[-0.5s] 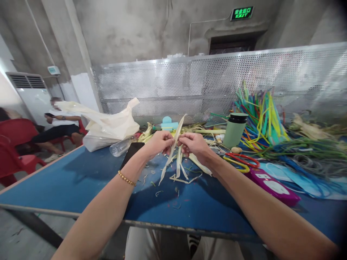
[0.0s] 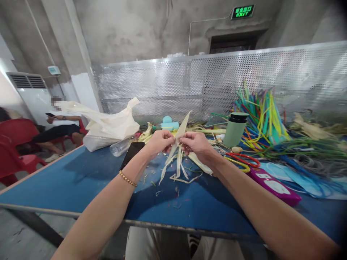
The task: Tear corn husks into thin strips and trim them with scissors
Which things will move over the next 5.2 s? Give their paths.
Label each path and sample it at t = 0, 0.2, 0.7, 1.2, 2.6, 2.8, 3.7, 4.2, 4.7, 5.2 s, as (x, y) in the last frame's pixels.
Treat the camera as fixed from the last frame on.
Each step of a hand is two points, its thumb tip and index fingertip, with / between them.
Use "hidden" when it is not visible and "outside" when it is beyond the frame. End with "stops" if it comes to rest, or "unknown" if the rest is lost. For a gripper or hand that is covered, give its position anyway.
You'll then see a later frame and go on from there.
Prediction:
long pointed corn husk leaf: (177, 139) (177, 140) (177, 139) (176, 139) (173, 138) (175, 140) (189, 145) (182, 138) (184, 133) (190, 128)
left hand: (177, 140)/(173, 141) (177, 142)/(174, 145) (176, 144)/(172, 147) (175, 144)/(173, 146) (176, 140)/(172, 142) (178, 145)/(173, 146) (188, 160)/(183, 161) (185, 151)/(179, 154) (185, 150)/(180, 155) (182, 144)/(176, 149)
right hand: (178, 141)/(180, 142) (176, 141)/(180, 144) (179, 145)/(179, 147) (179, 144)/(179, 146) (227, 126)/(228, 126) (211, 132)/(216, 131) (195, 121)/(195, 127) (204, 114)/(199, 126) (179, 135)/(184, 141) (185, 128)/(188, 134)

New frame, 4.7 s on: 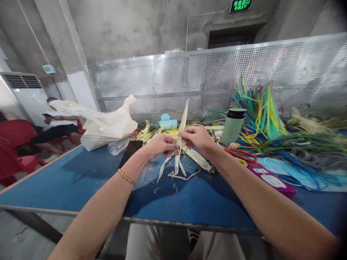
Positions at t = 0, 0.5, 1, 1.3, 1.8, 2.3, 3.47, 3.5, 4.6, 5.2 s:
bunch of pale corn husk strips: (176, 162) (176, 162) (176, 162) (175, 160) (169, 146) (166, 137) (168, 133) (168, 133) (181, 126) (183, 125)
long pointed corn husk leaf: (182, 130) (187, 124) (210, 109) (193, 115) (190, 116) (175, 132) hidden hidden hidden hidden
left hand: (183, 147)/(178, 152) (179, 141)/(174, 146) (170, 133)/(166, 140) (182, 152)/(168, 157) (172, 146)/(167, 148) (170, 135)/(166, 137) (171, 132)/(168, 136) (171, 132)/(168, 135) (181, 141)/(180, 144) (181, 142)/(176, 147)
right hand: (176, 132)/(182, 138) (182, 125)/(186, 131) (198, 111)/(200, 120) (185, 121)/(190, 129) (182, 124)/(186, 131) (172, 140)/(178, 145) (172, 142)/(174, 143) (171, 143)/(175, 145) (179, 133)/(183, 136) (180, 137)/(180, 137)

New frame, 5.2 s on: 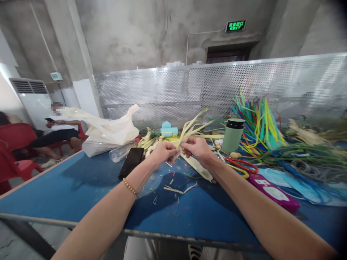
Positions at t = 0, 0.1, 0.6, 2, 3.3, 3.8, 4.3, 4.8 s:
bunch of pale corn husk strips: (185, 136) (185, 136) (184, 135) (182, 136) (182, 140) stops
left hand: (182, 151)/(177, 156) (183, 151)/(177, 156) (178, 146)/(176, 151) (179, 145)/(178, 149) (185, 151)/(186, 151) (182, 150)/(183, 150) (179, 147)/(182, 148) (174, 146)/(175, 144)
right hand: (180, 145)/(181, 146) (180, 146)/(181, 147) (180, 145)/(182, 146) (175, 148)/(177, 151) (178, 149)/(183, 154) (183, 144)/(183, 145) (181, 142)/(182, 143) (182, 141)/(182, 142)

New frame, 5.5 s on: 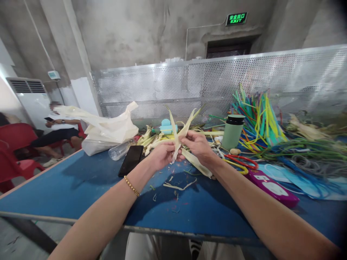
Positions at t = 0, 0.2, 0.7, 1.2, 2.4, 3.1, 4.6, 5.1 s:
bunch of pale corn husk strips: (179, 137) (180, 136) (179, 133) (182, 134) (184, 138) (190, 140) (172, 147) (174, 153)
left hand: (180, 148)/(181, 147) (178, 148)/(181, 146) (179, 143)/(178, 146) (179, 147)/(178, 149) (182, 149)/(181, 152) (185, 154)/(186, 157) (177, 136)/(180, 143) (180, 140)/(183, 146)
right hand: (179, 138)/(180, 140) (178, 140)/(179, 141) (179, 139)/(181, 143) (187, 135)/(189, 133) (184, 140)/(181, 135) (193, 125)/(191, 131) (180, 137)/(182, 140) (180, 137)/(183, 141)

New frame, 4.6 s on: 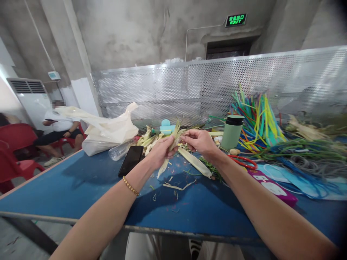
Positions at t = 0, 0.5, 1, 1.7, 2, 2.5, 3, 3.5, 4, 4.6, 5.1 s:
bunch of pale corn husk strips: (171, 147) (174, 153) (175, 155) (173, 155) (174, 156) (172, 155) (173, 156) (180, 155) (164, 137) (168, 141) (169, 145)
left hand: (176, 136)/(180, 144) (180, 141)/(183, 147) (181, 141)/(184, 146) (180, 143)/(182, 149) (181, 142)/(185, 147) (181, 143)/(182, 147) (183, 146)/(183, 151) (186, 154)/(188, 157) (169, 135)/(170, 136) (179, 142)/(178, 140) (181, 143)/(180, 145)
right hand: (180, 137)/(182, 140) (180, 137)/(183, 141) (184, 139)/(187, 142) (181, 139)/(183, 141) (181, 139)/(183, 141) (183, 136)/(185, 139) (177, 136)/(184, 142) (184, 131)/(190, 137) (170, 151)/(172, 154) (171, 158)/(179, 161) (170, 157)/(177, 162)

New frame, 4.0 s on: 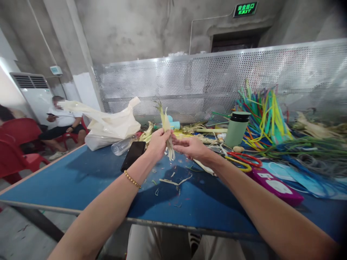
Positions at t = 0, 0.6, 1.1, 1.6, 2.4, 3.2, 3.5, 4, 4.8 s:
bunch of pale corn husk strips: (167, 133) (171, 137) (172, 140) (171, 141) (170, 142) (171, 141) (169, 142) (167, 139) (177, 150)
left hand: (172, 131)/(173, 131) (183, 138)/(181, 136) (185, 139)/(183, 140) (185, 141)/(183, 140) (184, 140)/(182, 140) (182, 139)/(183, 142) (180, 136)/(183, 140) (177, 129)/(180, 135) (193, 157)/(195, 162)
right hand: (173, 147)/(175, 150) (174, 154)/(182, 157) (173, 153)/(179, 158) (171, 156)/(176, 158) (174, 156)/(177, 160) (172, 156)/(177, 160) (173, 163)/(175, 164) (171, 160)/(177, 163) (181, 144)/(182, 145)

